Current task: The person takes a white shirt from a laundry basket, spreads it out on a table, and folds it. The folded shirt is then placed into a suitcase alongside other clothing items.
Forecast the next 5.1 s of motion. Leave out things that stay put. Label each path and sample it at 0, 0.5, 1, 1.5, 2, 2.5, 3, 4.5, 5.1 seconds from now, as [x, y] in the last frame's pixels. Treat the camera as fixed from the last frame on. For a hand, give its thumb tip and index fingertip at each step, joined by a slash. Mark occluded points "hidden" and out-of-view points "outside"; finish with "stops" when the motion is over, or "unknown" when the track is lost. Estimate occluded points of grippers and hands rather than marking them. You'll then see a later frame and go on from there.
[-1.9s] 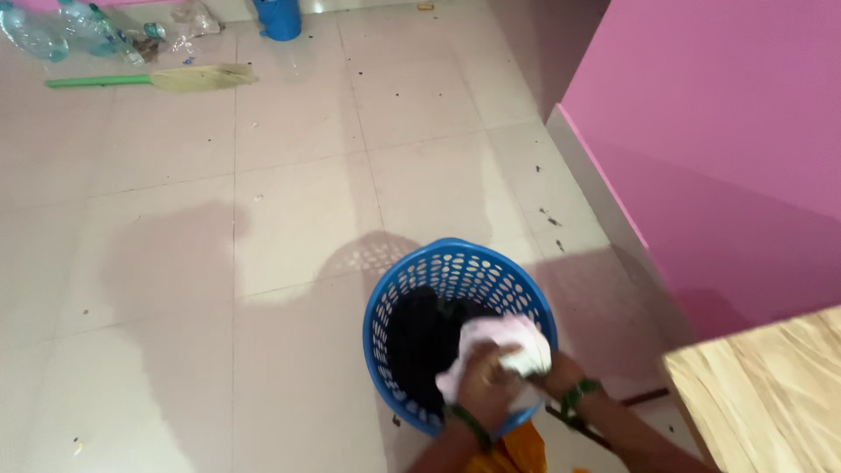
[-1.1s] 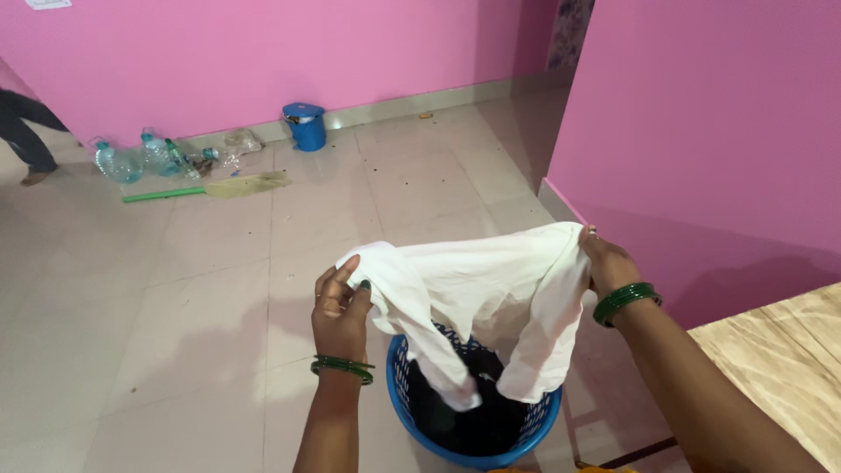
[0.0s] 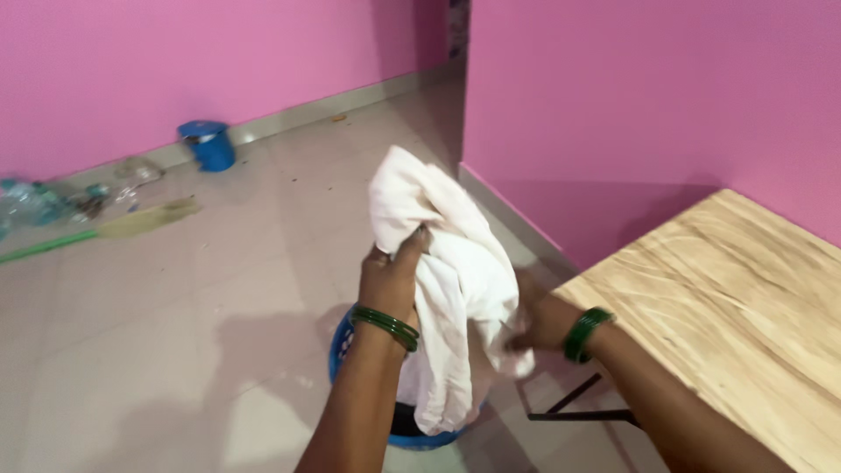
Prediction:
white long-sleeved shirt: [447, 276] [662, 194] outside outside outside outside outside outside outside
left hand: [427, 235]/[424, 222] [714, 179]/[692, 135] outside [744, 447]/[751, 389] [645, 390]/[676, 390] [685, 312]/[679, 313] [727, 349]/[731, 314] [737, 370]/[759, 346] [826, 245]/outside
right hand: [502, 345]/[491, 263] [622, 301]/[604, 286] outside outside outside outside outside outside outside

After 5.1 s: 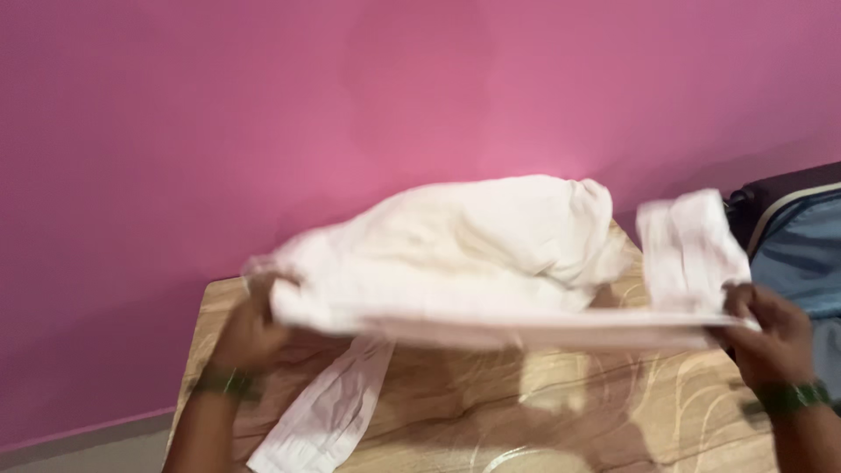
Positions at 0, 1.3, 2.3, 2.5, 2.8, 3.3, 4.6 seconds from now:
white long-sleeved shirt: [467, 263] [516, 410] [516, 386] [498, 387] [473, 390] [475, 393] outside
left hand: [292, 302]/[272, 253] [418, 399]/[426, 367] [477, 459]/[457, 412] [411, 445]/[400, 402] [364, 393]/[372, 358] outside outside
right hand: [719, 318]/[739, 319] [595, 428]/[596, 390] [598, 432]/[605, 392] [595, 458]/[602, 421] outside/[576, 463] outside [825, 466]/[800, 445]

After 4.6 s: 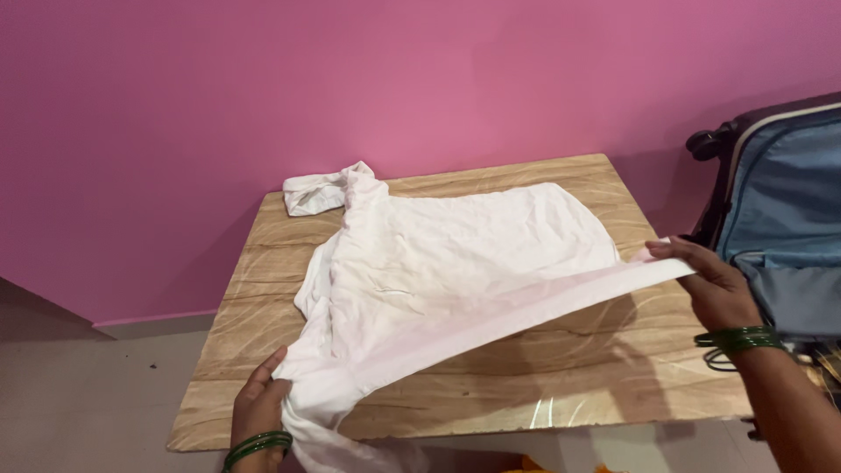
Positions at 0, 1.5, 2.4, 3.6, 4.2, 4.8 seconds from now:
white long-sleeved shirt: [440, 269] [454, 329] [435, 241] [453, 308] [455, 302] [474, 263]
left hand: [288, 384]/[287, 351] [314, 449]/[329, 431] [288, 208]/[295, 187] [347, 392]/[352, 358] [473, 380]/[475, 341] [526, 319]/[527, 289]
right hand: [674, 270]/[655, 254] [684, 385]/[673, 356] [621, 136]/[617, 134] [669, 389]/[655, 374] [618, 360]/[631, 338] [603, 289]/[604, 271]

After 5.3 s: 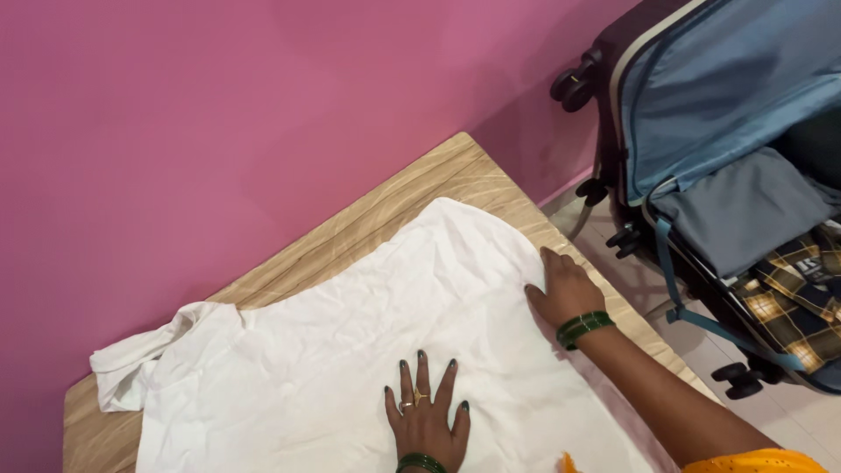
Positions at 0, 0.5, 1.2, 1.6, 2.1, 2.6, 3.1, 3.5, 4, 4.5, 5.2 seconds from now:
white long-sleeved shirt: [368, 368] [353, 374] [351, 384] [354, 380] [371, 372] [374, 361] [368, 356] [365, 336] [382, 333] [390, 338] [380, 321]
left hand: [461, 407]/[451, 359] [461, 413]/[445, 369] [461, 398]/[452, 357] [462, 399]/[452, 354] [461, 405]/[451, 359] [460, 404]/[450, 359] [458, 404]/[450, 355] [457, 353]/[445, 312] [417, 322]/[409, 291] [347, 326]/[340, 302] [325, 287]/[314, 261]
right hand: [528, 289]/[546, 248] [451, 396]/[435, 376] [554, 331]/[538, 311] [509, 419]/[476, 361] [590, 289]/[576, 265] [504, 350]/[489, 306] [501, 310]/[495, 272] [498, 270]/[492, 235] [499, 242]/[493, 210] [466, 355]/[446, 314] [468, 348]/[445, 313]

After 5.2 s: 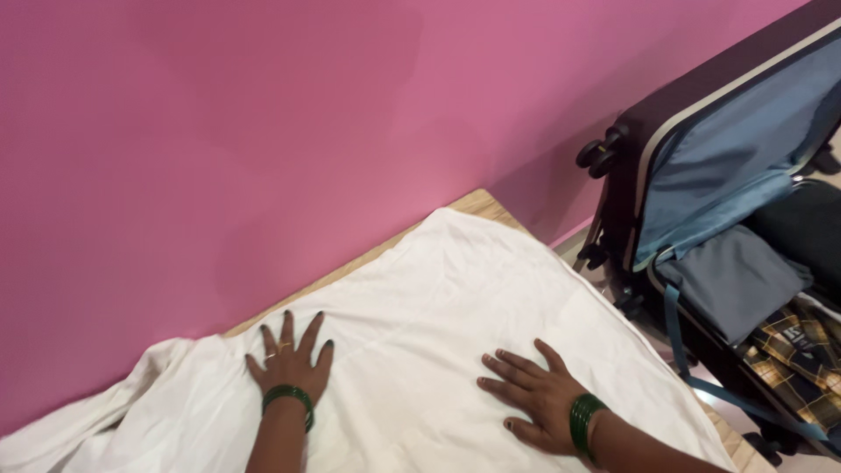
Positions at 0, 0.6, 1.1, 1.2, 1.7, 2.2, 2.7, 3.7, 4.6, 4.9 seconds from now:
white long-sleeved shirt: [401, 388] [393, 412] [395, 431] [382, 434] [364, 471] outside outside outside outside outside
left hand: [332, 345]/[320, 314] [318, 349]/[311, 320] outside outside outside outside outside outside outside outside
right hand: [513, 423]/[482, 379] [508, 412]/[484, 367] [507, 398]/[486, 357] [507, 396]/[485, 356] [514, 397]/[505, 349] outside/[607, 443] outside/[656, 467] outside outside outside

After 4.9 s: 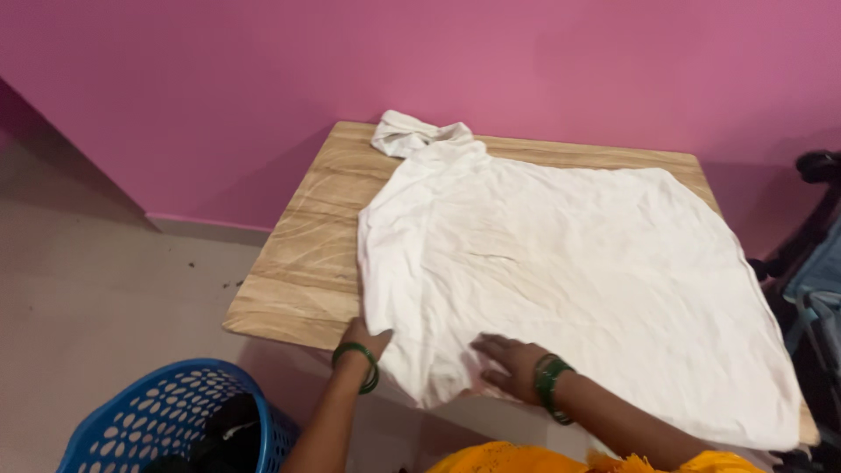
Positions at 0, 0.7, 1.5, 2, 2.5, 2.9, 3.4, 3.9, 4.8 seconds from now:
white long-sleeved shirt: [545, 282] [496, 253] [502, 249] [491, 257] [501, 254] [499, 261] [494, 232] [495, 216] [476, 203]
left hand: [386, 328]/[357, 323] [401, 321]/[415, 306] [362, 400]/[365, 398] [375, 346]/[378, 353] [419, 265]/[403, 237] [400, 280]/[389, 249] [413, 234]/[399, 212] [438, 198]/[435, 177] [440, 196]/[436, 175]
right hand: [481, 373]/[471, 343] [432, 333]/[429, 313] [455, 318]/[457, 320] [416, 381]/[412, 362] [422, 382]/[411, 369] [445, 338]/[443, 322] [479, 274]/[475, 257] [510, 191]/[513, 178] [428, 141]/[425, 133]

